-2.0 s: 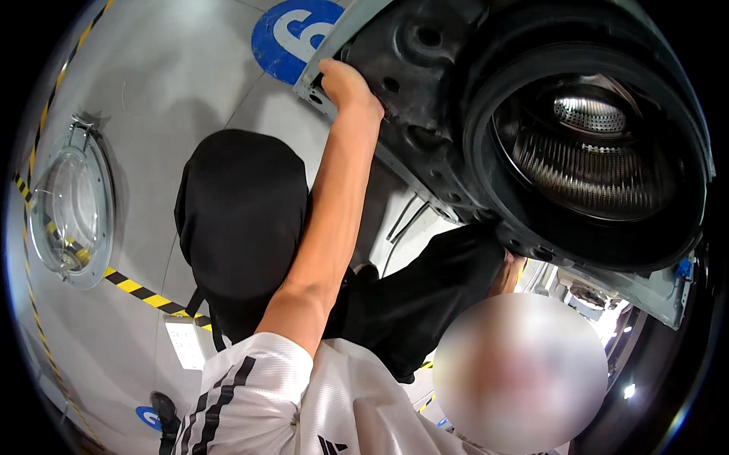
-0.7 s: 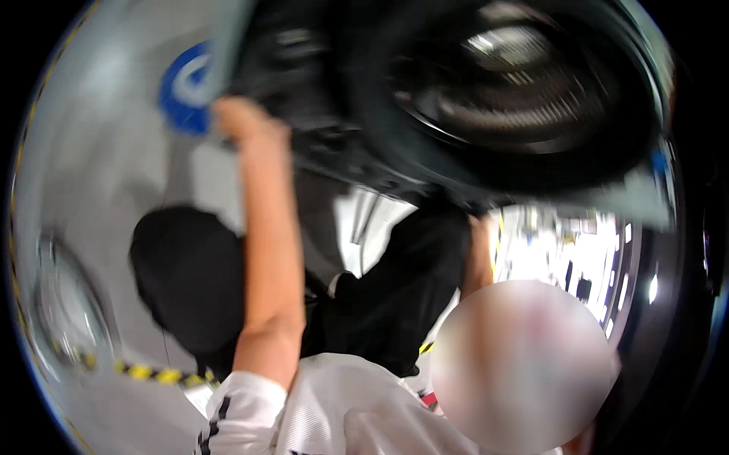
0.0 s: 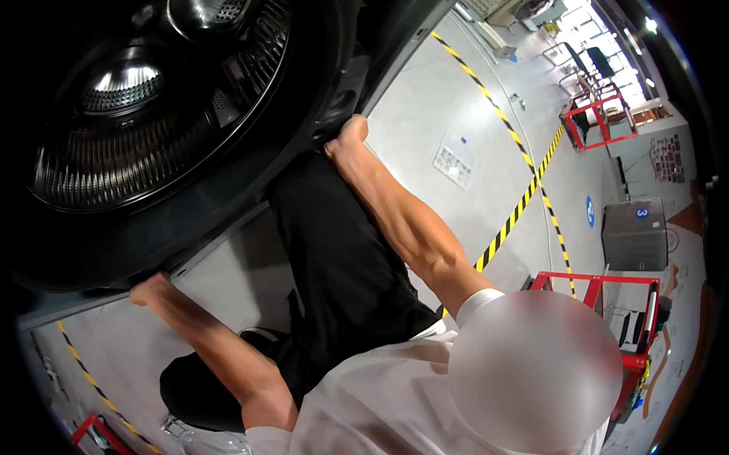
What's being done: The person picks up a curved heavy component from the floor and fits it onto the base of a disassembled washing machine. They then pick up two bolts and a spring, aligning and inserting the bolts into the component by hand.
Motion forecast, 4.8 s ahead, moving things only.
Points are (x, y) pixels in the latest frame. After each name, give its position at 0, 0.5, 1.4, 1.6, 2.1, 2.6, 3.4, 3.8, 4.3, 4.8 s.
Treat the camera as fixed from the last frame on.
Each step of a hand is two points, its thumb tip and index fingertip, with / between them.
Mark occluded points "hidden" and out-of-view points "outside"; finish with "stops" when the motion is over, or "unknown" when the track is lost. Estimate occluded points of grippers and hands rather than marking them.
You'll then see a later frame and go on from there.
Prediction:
black curved counterweight: (251, 196) (234, 204) (147, 246) (131, 253) (107, 273) (131, 252) (238, 226) (291, 197) (272, 213) (271, 205)
left hand: (136, 287)/(135, 275) (131, 276)/(127, 251) (144, 281)/(142, 256) (142, 273)/(135, 245) (144, 274)/(139, 249) (153, 278)/(159, 251) (177, 244)/(182, 244) (186, 204)/(197, 199) (158, 159)/(176, 169) (184, 174)/(193, 196)
right hand: (350, 116)/(339, 108) (356, 106)/(345, 102) (366, 92)/(350, 89) (363, 97)/(346, 93) (354, 104)/(338, 99) (349, 102)/(320, 104) (323, 138)/(306, 139) (267, 174)/(258, 182) (259, 174)/(257, 178) (257, 177)/(250, 183)

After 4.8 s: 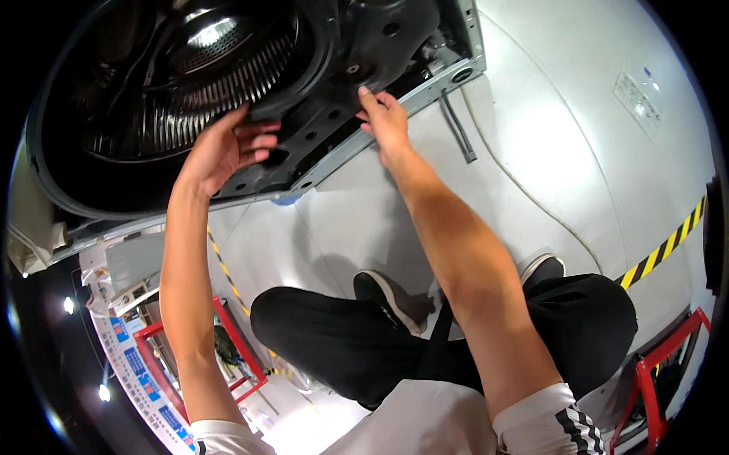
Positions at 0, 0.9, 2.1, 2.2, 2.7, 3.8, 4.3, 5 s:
black curved counterweight: (319, 119) (371, 25) hidden hidden hidden hidden hidden hidden
left hand: (242, 102)/(270, 118) (361, 252)/(372, 201) unknown
right hand: (363, 89)/(364, 97) (440, 201)/(416, 205) unknown

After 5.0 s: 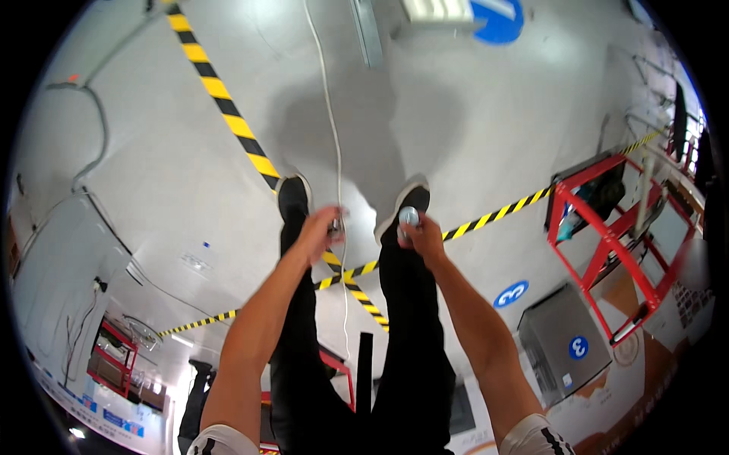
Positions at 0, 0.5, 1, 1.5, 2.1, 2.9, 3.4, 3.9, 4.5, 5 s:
bolt with large washer: (409, 216) (376, 403) outside outside outside (139, 436) (126, 431) (107, 421) (96, 414) (107, 418)
bolt with large washer: hidden hidden hidden hidden hidden (148, 428) (133, 426) hidden hidden hidden
bolt with large washer: (336, 226) outside outside outside (213, 448) (156, 427) (139, 424) (115, 412) (100, 406) (105, 409)
bolt with large washer: (334, 232) outside outside outside outside (156, 432) (138, 428) (114, 417) (98, 410) (104, 416)
left hand: (336, 213)/(343, 212) outside outside outside (203, 447)/(200, 445) (149, 424)/(147, 424) (130, 420)/(131, 422) (110, 411)/(111, 410) (97, 405)/(100, 406) (105, 412)/(108, 409)
right hand: (402, 222)/(404, 219) (374, 386)/(369, 363) outside outside outside/(192, 454) (141, 436)/(138, 434) (128, 431)/(126, 427) (109, 418)/(105, 413) (100, 415)/(98, 414) (110, 423)/(109, 422)

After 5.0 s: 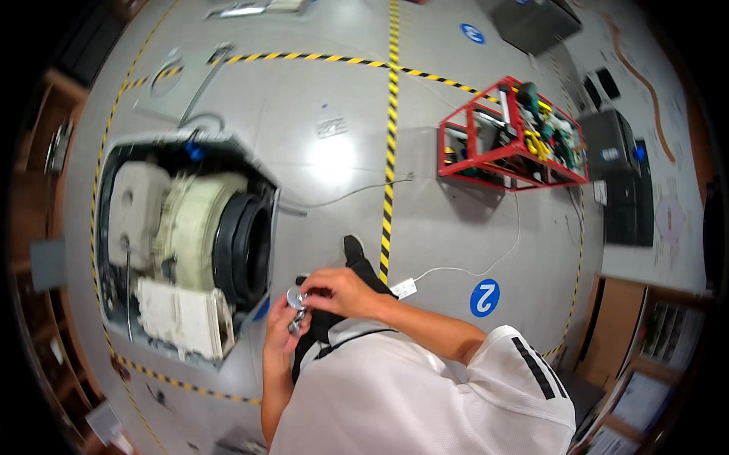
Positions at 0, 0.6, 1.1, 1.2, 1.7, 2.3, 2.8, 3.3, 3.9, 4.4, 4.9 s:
bolt with large washer: (296, 298) (355, 266) (376, 251) (377, 249) (384, 237) (337, 249) (293, 207) (267, 196) (263, 194) stops
bolt with large washer: (296, 323) (339, 293) (363, 273) (363, 269) (372, 264) (331, 278) (303, 267) (296, 230) (290, 237) stops
bolt with large washer: (294, 328) (336, 296) (360, 278) (360, 274) (370, 267) (331, 281) (303, 268) (295, 231) (291, 239) stops
left hand: (294, 304)/(300, 295) (349, 275)/(348, 275) (367, 254)/(368, 257) (366, 251)/(367, 251) (374, 244)/(384, 235) (335, 255)/(338, 257) (309, 254)/(311, 255) (291, 228)/(295, 226) (284, 236)/(286, 231) stops
right hand: (309, 300)/(305, 291) (368, 273)/(361, 266) (388, 252)/(380, 247) (389, 248)/(378, 239) (401, 237)/(392, 224) (345, 246)/(339, 245) (299, 207)/(295, 206) (270, 199)/(269, 197) (266, 197)/(266, 193) stops

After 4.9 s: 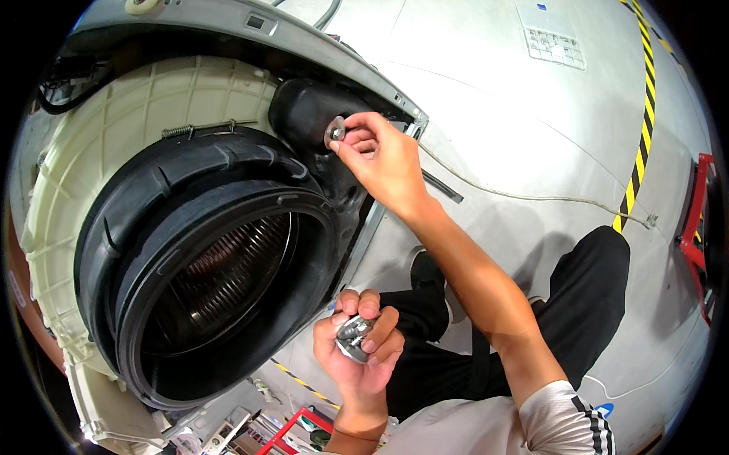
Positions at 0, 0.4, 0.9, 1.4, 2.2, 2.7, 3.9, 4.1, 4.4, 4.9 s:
bolt with large washer: hidden (361, 317) (392, 327) (426, 332) (357, 204) (348, 199) stops
bolt with large washer: (354, 337) (358, 329) (385, 338) (417, 362) (364, 403) stops
bolt with large washer: (351, 347) (356, 337) (383, 344) (418, 367) (374, 417) stops
left hand: (340, 318)/(350, 311) (333, 298)/(352, 292) (347, 303)/(388, 277) (408, 333)/(402, 283) (346, 406)/(335, 371) (343, 406)/(344, 379) (346, 405)/(345, 383) (344, 404)/(347, 387) stops
right hand: (347, 131)/(349, 132) (358, 142)/(362, 148) (407, 318)/(397, 310) (433, 316)/(430, 305) (357, 202)/(358, 198) (348, 200)/(352, 192) (347, 199)/(352, 193) (347, 197)/(351, 195) (346, 196)/(348, 194) (343, 194)/(344, 203)

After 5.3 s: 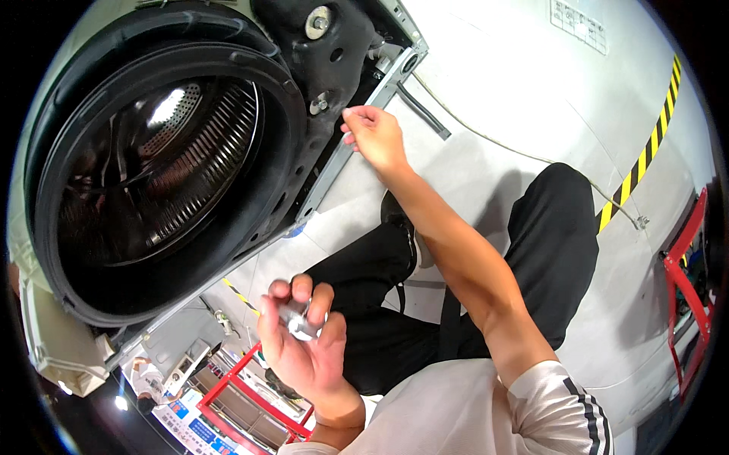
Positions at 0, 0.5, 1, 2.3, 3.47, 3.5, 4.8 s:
bolt with large washer: (296, 318) (366, 295) (344, 280) (283, 191) (322, 201) (323, 201) (361, 196)
bolt with large washer: (303, 330) (337, 323) (315, 295) hidden hidden hidden (293, 197)
left hand: (262, 304)/(278, 287) (361, 311)/(356, 270) (331, 279)/(327, 256) (312, 324)/(306, 316) (298, 208)/(271, 192) (297, 208)/(271, 192) (277, 187)/(273, 180)
right hand: (344, 114)/(345, 120) (398, 311)/(383, 289) (359, 282)/(353, 250) (286, 197)/(290, 188) (325, 202)/(328, 197) (325, 202)/(328, 197) (362, 199)/(366, 195)

